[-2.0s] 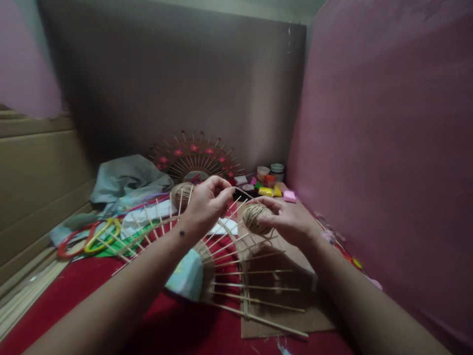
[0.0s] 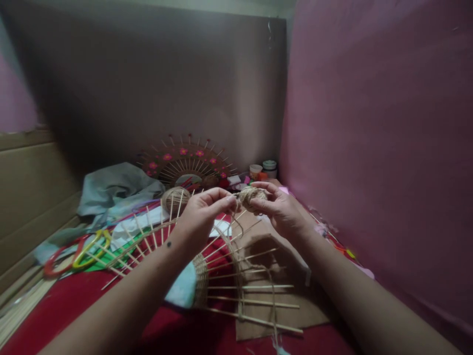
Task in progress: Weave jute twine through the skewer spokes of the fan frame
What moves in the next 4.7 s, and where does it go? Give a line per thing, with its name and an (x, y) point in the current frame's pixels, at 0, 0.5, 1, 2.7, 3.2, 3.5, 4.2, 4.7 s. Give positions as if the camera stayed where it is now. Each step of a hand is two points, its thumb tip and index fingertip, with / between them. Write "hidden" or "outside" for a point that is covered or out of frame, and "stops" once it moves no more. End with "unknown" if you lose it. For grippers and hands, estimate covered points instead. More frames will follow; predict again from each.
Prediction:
skewer fan frame with pale blue center: (194, 258) (194, 258) (194, 258) (194, 258) (194, 258) (194, 258) (182, 252) (182, 253)
small jute twine ball: (253, 198) (259, 198) (274, 192) hidden (194, 207) stops
length of jute twine: (239, 219) (238, 193) (156, 164) (213, 218) (263, 272) (277, 264) (255, 266) (260, 266)
left hand: (237, 198)/(238, 204) (207, 177)/(206, 180) (180, 166)/(182, 169) (207, 199)/(225, 216) (301, 335)/outside unknown
right hand: (254, 201)/(255, 186) (266, 196)/(261, 188) (279, 186)/(282, 184) (229, 206)/(218, 207) (241, 244)/(235, 249) (249, 231)/(244, 232) (250, 230)/(246, 234) (254, 228)/(250, 235)

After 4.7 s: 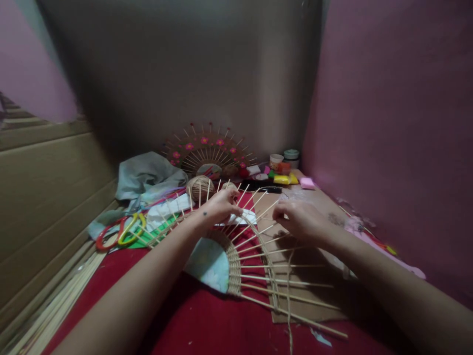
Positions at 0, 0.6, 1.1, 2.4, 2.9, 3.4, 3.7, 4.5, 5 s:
skewer fan frame with pale blue center: (213, 237) (215, 229) (206, 235) (207, 247) (208, 245) (210, 246) (208, 244) (206, 244) (204, 242)
length of jute twine: (290, 254) (319, 196) (284, 208) (269, 186) (267, 199) (266, 230) (265, 230) (264, 235) (266, 238)
left hand: (245, 212)/(245, 197) (235, 196)/(231, 177) (232, 200)/(228, 176) (227, 209)/(226, 190) (229, 207)/(227, 191) (229, 207)/(227, 193) (229, 206)/(227, 194) (226, 207)/(227, 193) (218, 196)/(218, 186)
right hand: (282, 217)/(277, 223) (308, 179)/(301, 184) (263, 193)/(242, 180) (270, 151)/(261, 159) (267, 192)/(271, 198) (244, 209)/(238, 210) (241, 204)/(240, 211) (250, 220)/(242, 218) (248, 225)/(237, 220)

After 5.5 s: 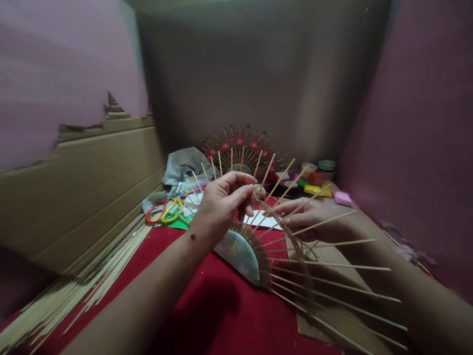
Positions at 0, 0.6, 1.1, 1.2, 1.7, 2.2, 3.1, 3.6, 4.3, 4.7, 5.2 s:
skewer fan frame with pale blue center: (242, 230) (247, 230) (252, 232) (252, 232) (256, 234) (253, 238) (256, 237) (250, 226) (252, 232) (251, 229) (254, 225)
length of jute twine: (302, 247) (309, 244) (316, 245) (318, 246) (313, 239) (332, 202) (339, 216) (302, 231) (314, 246) (319, 247) (324, 249)
left hand: (256, 187)/(257, 184) (266, 194)/(267, 188) (267, 209)/(275, 191) (266, 211)/(277, 189) (272, 215)/(283, 190) (271, 217)/(285, 218) (270, 217)/(281, 218) (268, 214)/(279, 214) (269, 217)/(283, 212) (287, 238)/(288, 230) (287, 230)/(278, 232)
right hand: (282, 224)/(265, 217) (284, 224)/(266, 217) (285, 224)/(267, 217) (285, 226)/(268, 218) (295, 229)/(285, 230) (343, 204)/(339, 212) (351, 222)/(343, 221) (309, 235)/(286, 225) (297, 241)/(286, 235) (298, 240)/(285, 234) (301, 240)/(297, 243)

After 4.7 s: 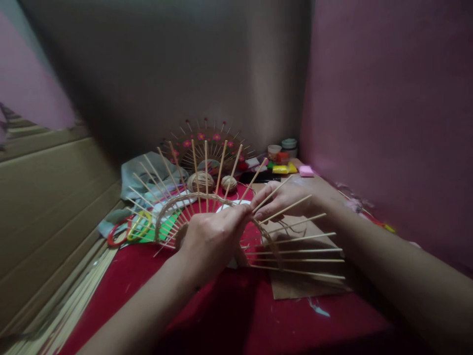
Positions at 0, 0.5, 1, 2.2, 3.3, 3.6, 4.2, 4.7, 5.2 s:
skewer fan frame with pale blue center: (212, 225) (215, 220) (214, 207) (210, 203) (214, 209) (216, 209) (216, 211) (198, 196) (198, 194)
length of jute twine: (277, 223) (282, 224) (275, 190) (268, 199) (265, 212) (267, 213) (281, 213) (290, 176) (309, 173)
left hand: (248, 224)/(249, 215) (249, 216)/(243, 220) (242, 191)/(236, 202) (237, 189)/(233, 196) (244, 192)/(241, 200) (254, 199)/(256, 198) (251, 222)/(257, 218) (246, 190)/(238, 198) (247, 189)/(239, 196)
right hand: (258, 222)/(248, 220) (260, 222)/(258, 225) (278, 189)/(273, 192) (274, 214)/(271, 213) (266, 217)/(259, 215) (268, 222)/(263, 221) (273, 221)/(265, 220) (298, 179)/(295, 179) (323, 174)/(313, 173)

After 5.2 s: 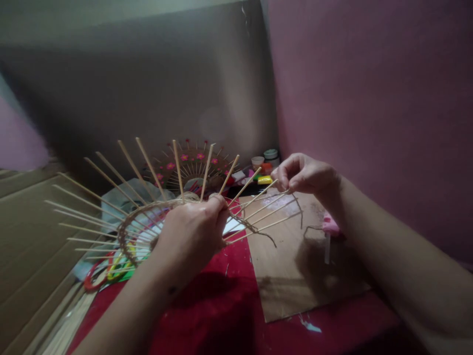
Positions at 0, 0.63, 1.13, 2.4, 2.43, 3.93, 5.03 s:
skewer fan frame with pale blue center: (177, 222) (172, 220) (168, 220) (176, 214) (177, 214) (152, 203) (159, 205)
length of jute twine: (281, 187) (284, 188) hidden (256, 250) (256, 250) (251, 232) (261, 185)
left hand: (226, 210)/(222, 217) (223, 208)/(219, 213) (215, 205)/(209, 210) (247, 274)/(251, 278) (249, 274)/(254, 280) (203, 191)/(205, 198) (203, 191)/(206, 196)

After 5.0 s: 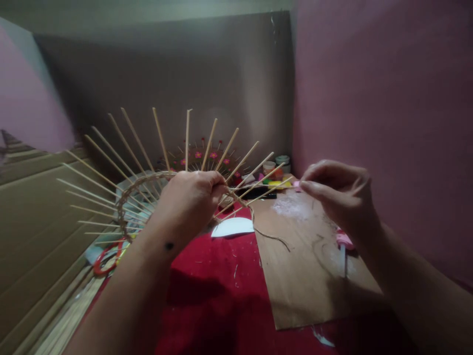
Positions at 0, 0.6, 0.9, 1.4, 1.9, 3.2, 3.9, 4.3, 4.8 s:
skewer fan frame with pale blue center: (181, 197) (179, 199) (182, 201) (188, 203) (194, 204) (201, 217) (199, 216) (198, 218) (199, 220)
length of jute twine: (285, 187) (257, 231) (262, 237) (260, 233) (259, 232) (277, 266) (274, 231) stops
left hand: (224, 188)/(224, 194) (226, 190)/(226, 196) (230, 192)/(230, 198) (232, 196)/(233, 203) (246, 198)/(249, 195) (260, 227)/(259, 230) (259, 226)/(259, 224) (261, 232)/(262, 229) (263, 236)/(257, 234)
right hand: (301, 185)/(304, 186) (258, 228)/(257, 221) (253, 211)/(249, 203) (252, 208)/(249, 218) (253, 209)/(269, 224) (260, 234)/(260, 240) (272, 224)/(278, 229) (284, 221)/(282, 219) (291, 216)/(295, 224)

